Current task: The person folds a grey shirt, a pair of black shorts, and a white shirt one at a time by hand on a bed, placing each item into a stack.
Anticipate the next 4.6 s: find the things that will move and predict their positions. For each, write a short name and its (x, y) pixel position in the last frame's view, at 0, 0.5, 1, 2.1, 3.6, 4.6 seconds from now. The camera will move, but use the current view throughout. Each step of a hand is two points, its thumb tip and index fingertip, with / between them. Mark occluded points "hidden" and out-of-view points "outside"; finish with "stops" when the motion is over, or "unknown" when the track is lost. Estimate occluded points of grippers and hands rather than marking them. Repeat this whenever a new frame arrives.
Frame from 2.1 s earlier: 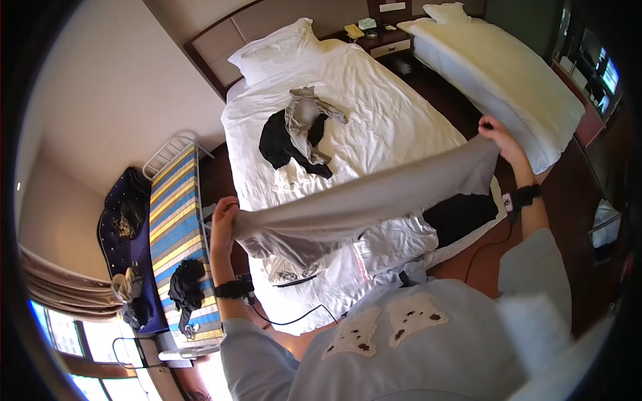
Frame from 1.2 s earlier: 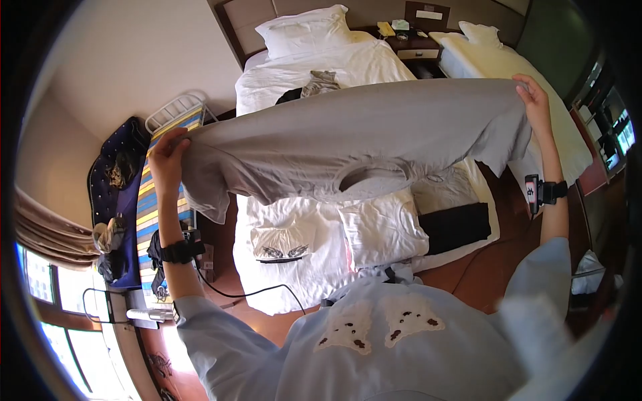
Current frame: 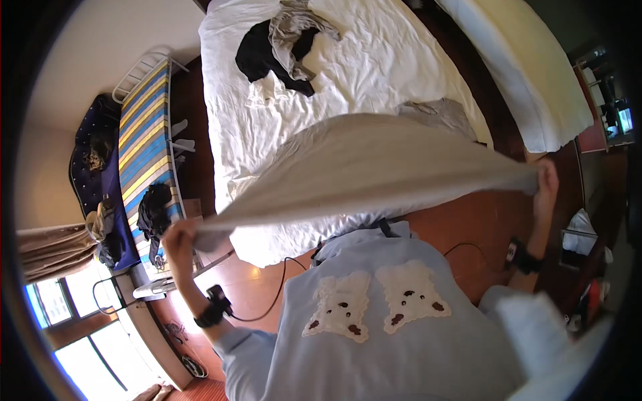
grey T-shirt: (366, 168) (376, 202) (369, 173) (370, 180) (373, 169) (388, 157)
left hand: (188, 231)/(191, 228) (248, 270)/(250, 266) (270, 183)/(269, 179) (299, 209)/(306, 205) (319, 173)/(316, 165) (344, 144)/(343, 141)
right hand: (542, 169)/(537, 164) (501, 219)/(498, 220) (453, 137)/(455, 130) (441, 172)/(436, 170) (418, 156)/(426, 147) (437, 125)/(434, 125)

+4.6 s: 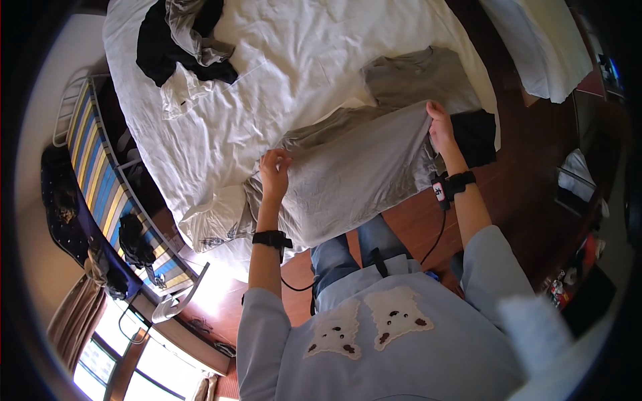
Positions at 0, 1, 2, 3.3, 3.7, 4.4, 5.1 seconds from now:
grey T-shirt: (356, 170) (331, 180) (345, 178) (339, 180) (344, 177) (346, 175) (338, 169)
left hand: (290, 161)/(286, 158) (275, 240)/(279, 240) (245, 242)/(253, 232) (224, 251)/(226, 245) (299, 219)/(293, 204) (275, 212)/(284, 205) (353, 180)/(352, 175)
right hand: (429, 103)/(424, 103) (422, 160)/(426, 161) (433, 164)/(442, 150) (463, 135)/(465, 136) (403, 166)/(404, 155) (420, 153)/(413, 152) (389, 178)/(392, 162)

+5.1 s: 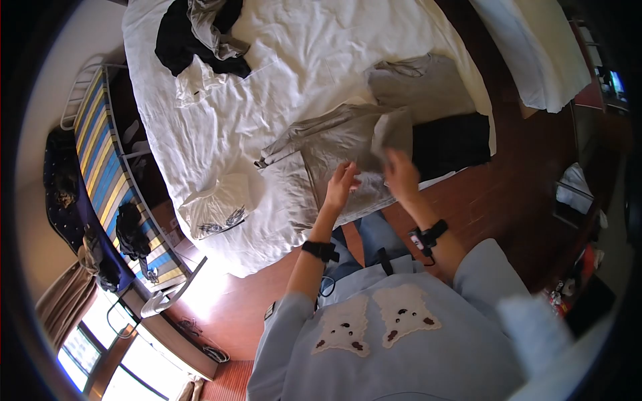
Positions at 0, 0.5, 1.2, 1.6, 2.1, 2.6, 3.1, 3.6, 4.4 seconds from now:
grey T-shirt: (339, 155) (349, 149) (357, 153) (342, 163) (324, 173) (322, 159) (330, 161) (330, 161) (384, 173)
left hand: (353, 166)/(352, 164) (384, 162)/(393, 155) (345, 159)/(336, 136) (283, 191)/(289, 196) (275, 205)/(271, 197) (314, 193)/(282, 173) (333, 191)/(316, 171) (350, 215)/(347, 187) (368, 208)/(379, 171)
right hand: (387, 165)/(390, 150) (396, 184)/(397, 168) (405, 187)/(406, 172) (401, 155)/(409, 148) (391, 167)/(398, 136) (344, 197)/(341, 170) (363, 181)/(374, 164) (374, 166)/(368, 168) (386, 168)/(372, 164)

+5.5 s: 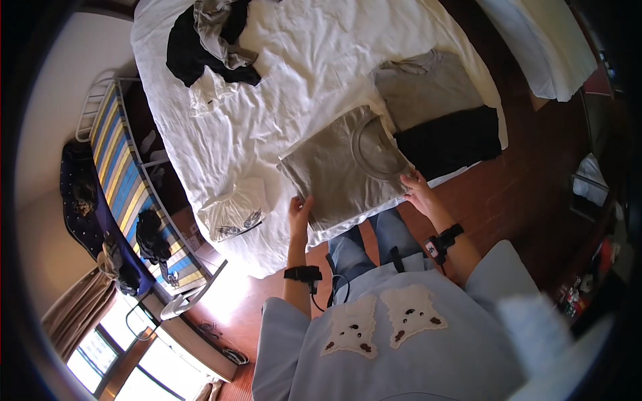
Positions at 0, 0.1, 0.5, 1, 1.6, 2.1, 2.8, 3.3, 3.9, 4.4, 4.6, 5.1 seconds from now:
grey T-shirt: (346, 168) (346, 169) (349, 167) (351, 167) (353, 168) (352, 169) (348, 172) (351, 171) (350, 165) (335, 161) (336, 159) (352, 149)
left hand: (310, 200)/(306, 197) (303, 187)/(304, 187) (298, 168)/(293, 161) (288, 167)/(288, 171) (289, 156)/(288, 160) (317, 220)/(316, 219) (318, 221)/(321, 223) (297, 186)/(302, 187) (331, 163)/(318, 145) (338, 168)/(327, 150) (343, 174)/(333, 157) (245, 68)/(238, 62)
right hand: (402, 177)/(403, 170) (401, 180)/(396, 175) (374, 189)/(372, 183) (343, 226)/(342, 237) (328, 222)/(322, 228) (334, 233)/(345, 230) (330, 233)/(333, 231) (453, 258)/(452, 255) (383, 137)/(387, 125) (339, 147)/(338, 122) (340, 148)/(340, 125) (344, 145)/(344, 125)

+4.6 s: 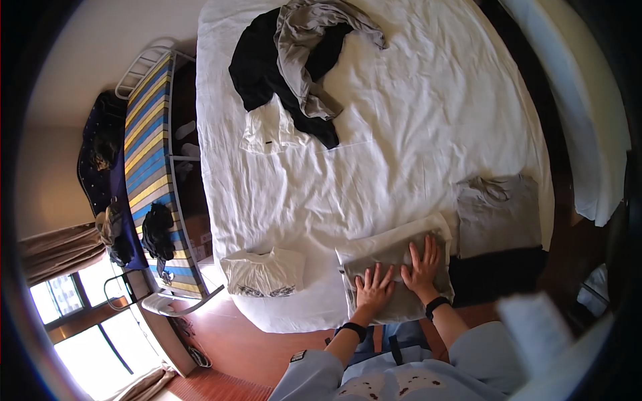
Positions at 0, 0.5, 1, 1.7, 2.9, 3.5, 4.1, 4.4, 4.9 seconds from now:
grey T-shirt: (395, 276) outside stops
grey long-sleeved garment: (299, 45) (299, 45) (317, 31) outside (296, 395) (351, 344) (354, 359) (395, 365) (432, 360)
left hand: (393, 286)/(391, 267) (328, 129)/(321, 117) (296, 125)/(300, 118) outside unknown
right hand: (404, 264)/(413, 242) (407, 260)/(415, 238) (410, 263)/(417, 241) (439, 299)/(398, 302) outside outside outside unknown

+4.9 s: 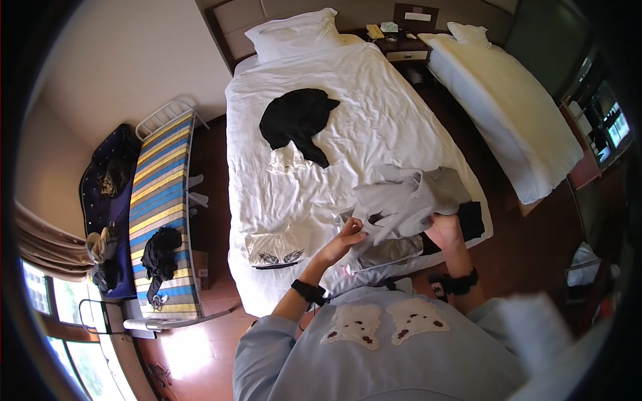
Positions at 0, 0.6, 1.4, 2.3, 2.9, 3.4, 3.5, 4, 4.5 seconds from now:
grey long-sleeved garment: (399, 206) (383, 214) (421, 168) (466, 140) (419, 183) (396, 209) (404, 213) (410, 245) (427, 258)
left hand: (363, 234)/(367, 223) (391, 185)/(386, 176) (405, 118)/(407, 89) (457, 236)/(457, 199) (380, 205)/(380, 198) (329, 206)/(330, 214) (340, 206)/(337, 215) (353, 235)/(346, 245) (373, 229)/(356, 237)
right hand: (429, 212)/(423, 187) (456, 272)/(450, 261) (522, 174)/(525, 165) (503, 98)/(499, 79) (458, 145)/(455, 127) (443, 175)/(439, 165) (437, 182)/(435, 166) (439, 219)/(438, 213) (458, 260)/(456, 256)

